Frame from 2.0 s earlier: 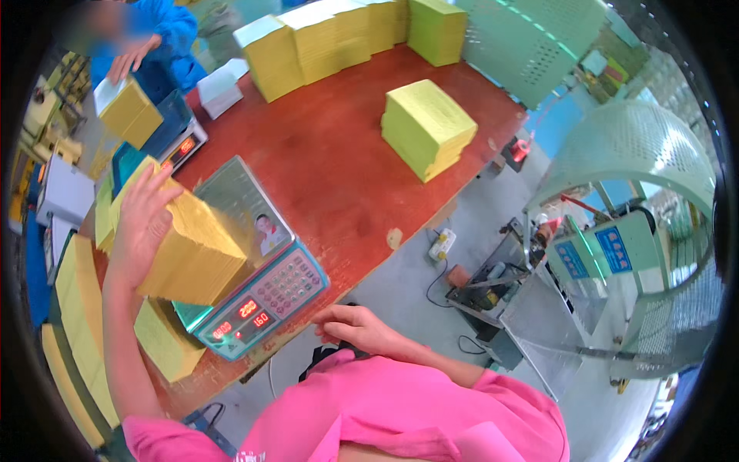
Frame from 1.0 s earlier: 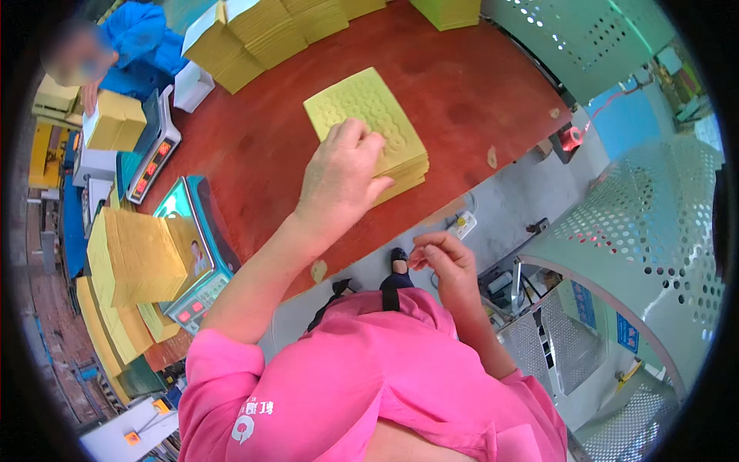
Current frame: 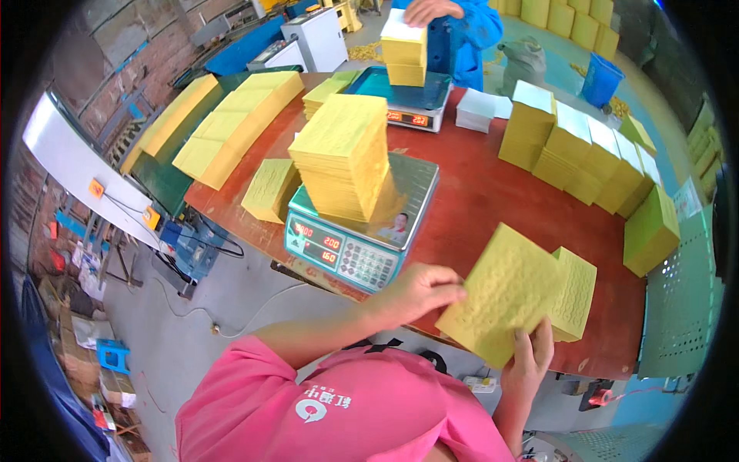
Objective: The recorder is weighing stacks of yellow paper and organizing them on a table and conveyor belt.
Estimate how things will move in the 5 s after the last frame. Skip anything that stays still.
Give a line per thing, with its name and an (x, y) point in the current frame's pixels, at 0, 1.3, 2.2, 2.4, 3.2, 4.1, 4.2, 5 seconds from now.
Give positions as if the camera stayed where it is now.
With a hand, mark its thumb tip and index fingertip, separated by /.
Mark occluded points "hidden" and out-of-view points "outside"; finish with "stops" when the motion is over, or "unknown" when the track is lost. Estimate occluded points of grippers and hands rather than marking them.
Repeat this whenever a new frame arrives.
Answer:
thin bunch of yellow sheets: (503, 296) (353, 119) hidden hidden hidden hidden hidden hidden
thin bunch of yellow sheets: hidden hidden hidden hidden hidden (578, 292) (579, 295) (435, 197)
left hand: (462, 298)/(464, 297) (324, 115)/(317, 127) (259, 147)/(261, 159) (261, 148)/(263, 161) (505, 299)/(508, 295) (550, 314)/(551, 312) (550, 316)/(552, 314) (394, 193)/(392, 204)
right hand: (523, 335)/(529, 308) (376, 124)/(394, 113) (429, 201)/(428, 186) (429, 204)/(427, 189) (445, 308)/(445, 298) (524, 363)/(520, 351) (531, 364)/(525, 352) (473, 245)/(473, 235)

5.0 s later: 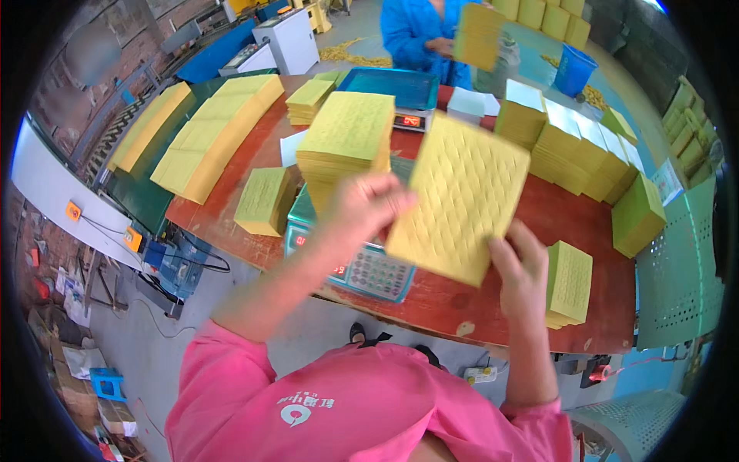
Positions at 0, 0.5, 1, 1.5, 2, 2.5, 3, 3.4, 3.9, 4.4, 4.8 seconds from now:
thin bunch of yellow sheets: (458, 199) (357, 113) (359, 119) (359, 125) hidden hidden hidden hidden hidden hidden hidden
thin bunch of yellow sheets: hidden hidden hidden hidden hidden hidden hidden hidden (580, 282) (561, 316) (509, 282)
left hand: (418, 197)/(415, 208) (331, 105)/(321, 122) (331, 112)/(325, 126) (328, 120)/(317, 133) (275, 130)/(273, 146) unknown
right hand: (497, 242)/(494, 233) (390, 114)/(400, 105) (391, 126)/(402, 113) (389, 130)/(401, 117) (442, 190)/(444, 174) (453, 204)/(450, 188) (460, 229)/(459, 214) (491, 355)/(491, 344) (516, 361)/(513, 349) (566, 351)/(554, 337) (519, 325)/(522, 307)

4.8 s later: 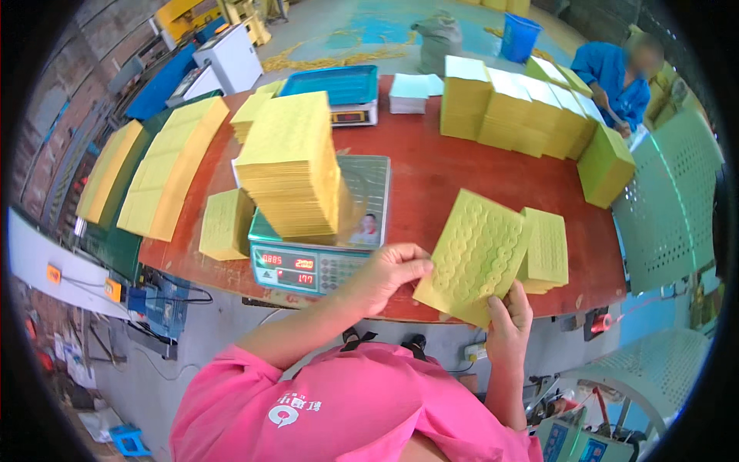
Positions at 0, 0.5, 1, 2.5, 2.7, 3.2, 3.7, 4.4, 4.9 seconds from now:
tall stack of yellow paper: (294, 167) (294, 167) (294, 167) (294, 167) (294, 167) (285, 186) (291, 194) (485, 161) (475, 163)
thin bunch of yellow sheets: (473, 256) (282, 107) (293, 123) hidden hidden hidden hidden hidden hidden
left hand: (428, 263)/(434, 266) (250, 118)/(246, 133) (261, 131)/(254, 146) (218, 149)/(223, 160) (227, 124)/(242, 129) (264, 151)/(280, 160) (246, 168)/(268, 173) (430, 175)/(428, 172) (417, 168)/(426, 166)
right hand: (494, 298)/(493, 278) (314, 111)/(332, 87) (323, 127)/(339, 104) (369, 164)/(369, 147) (368, 145)/(367, 137) (346, 175)/(344, 176) (324, 252)/(310, 252) (519, 162)/(522, 166) (526, 162)/(522, 173)

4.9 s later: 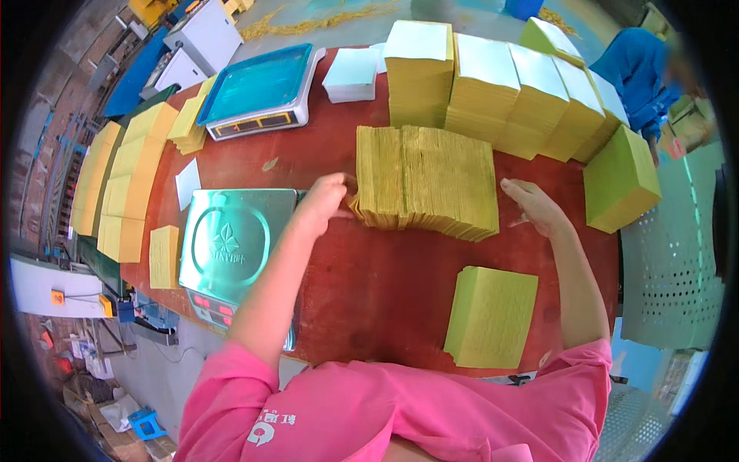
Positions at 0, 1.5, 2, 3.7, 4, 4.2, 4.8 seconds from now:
tall stack of yellow paper: (425, 181) (431, 173) (489, 176) (594, 193) stops
left hand: (345, 190)/(360, 183) (362, 181)/(374, 167) (479, 169)/(474, 133) (614, 157)/(582, 161) (494, 299)/(502, 287) (355, 332)/(379, 317) (156, 256)/(163, 247)
right hand: (502, 181)/(501, 185) (484, 189)/(478, 166) (514, 188)/(497, 181) (588, 225)/(588, 225) (583, 272)/(578, 257) (592, 277)/(587, 248) (189, 329)/(187, 302)

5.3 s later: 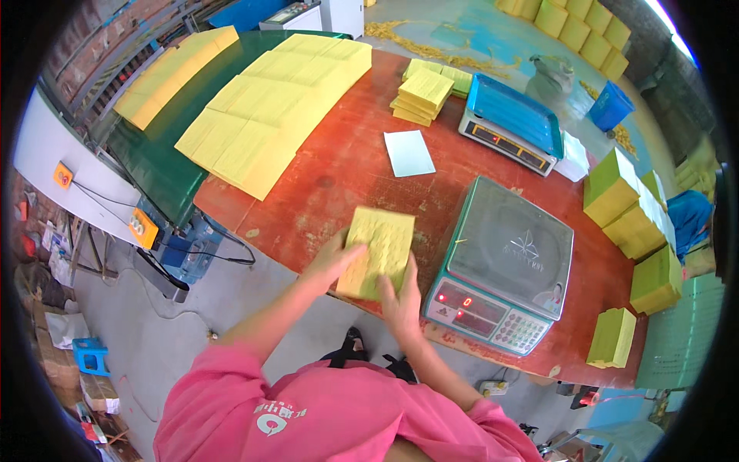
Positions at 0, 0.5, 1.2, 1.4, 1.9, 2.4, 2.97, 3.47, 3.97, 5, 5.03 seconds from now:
short stack of yellow paper: (376, 253) (349, 299) (583, 335) stops
block of yellow paper: (252, 170) (252, 170) (252, 170) (252, 170) (252, 170) (263, 161) (281, 195) (301, 251) (486, 260) (534, 249) (534, 249)
block of yellow paper: (281, 127) (281, 127) (281, 127) (281, 127) (281, 127) (281, 127) (281, 127) (281, 127) (281, 127) (299, 124) (301, 126)
left hand: (366, 246)/(367, 235) (326, 303)/(335, 294) (578, 348)/(576, 334) (567, 372)/(568, 346) (284, 206)/(273, 192) (270, 157)/(260, 143) (277, 203)/(271, 182) (289, 249)/(287, 220) (448, 269)/(451, 254) (310, 120)/(291, 96) (312, 125)/(294, 99)
right hand: (382, 278)/(410, 253) (364, 329)/(389, 294) (587, 358)/(592, 347) (585, 364)/(591, 355) (478, 301)/(470, 288) (296, 155)/(301, 148) (312, 193)/(320, 179) (322, 293)/(314, 285) (494, 342)/(520, 305) (347, 189)/(346, 168) (338, 186)/(338, 166)

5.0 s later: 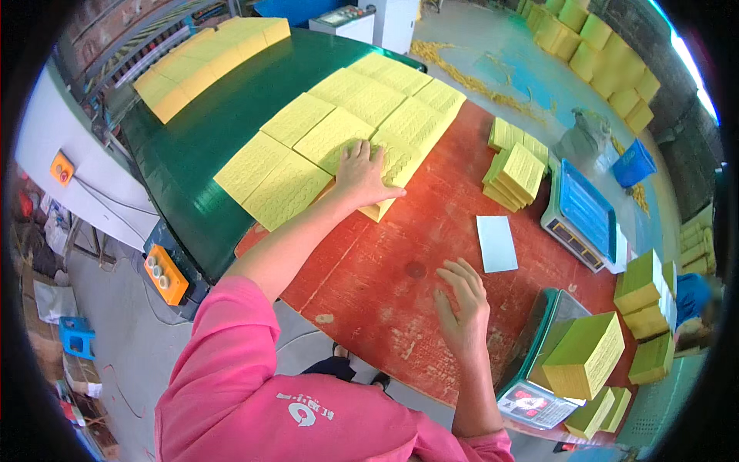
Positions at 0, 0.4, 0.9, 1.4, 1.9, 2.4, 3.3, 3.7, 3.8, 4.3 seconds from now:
block of yellow paper: (379, 182) (402, 218) (417, 309) (382, 345) (383, 357) (385, 363) (363, 361) (464, 365) (547, 350) (618, 333)
left hand: (396, 188)/(375, 145) (403, 258)/(410, 208) (374, 333)/(375, 274) (372, 354)/(375, 339) (354, 368)/(360, 364) (355, 378)/(354, 372) (331, 370)/(346, 359) (420, 360)/(441, 348) (521, 349)/(533, 330) (645, 328)/(626, 314)
right hand: (447, 296)/(451, 275) (408, 200)/(414, 178) (447, 278)/(436, 281) (404, 365)/(425, 334) (428, 353)/(444, 320) (405, 324)/(397, 315) (414, 378)/(424, 360) (516, 397)/(518, 369) (581, 390)/(579, 364) (620, 361)/(613, 348)

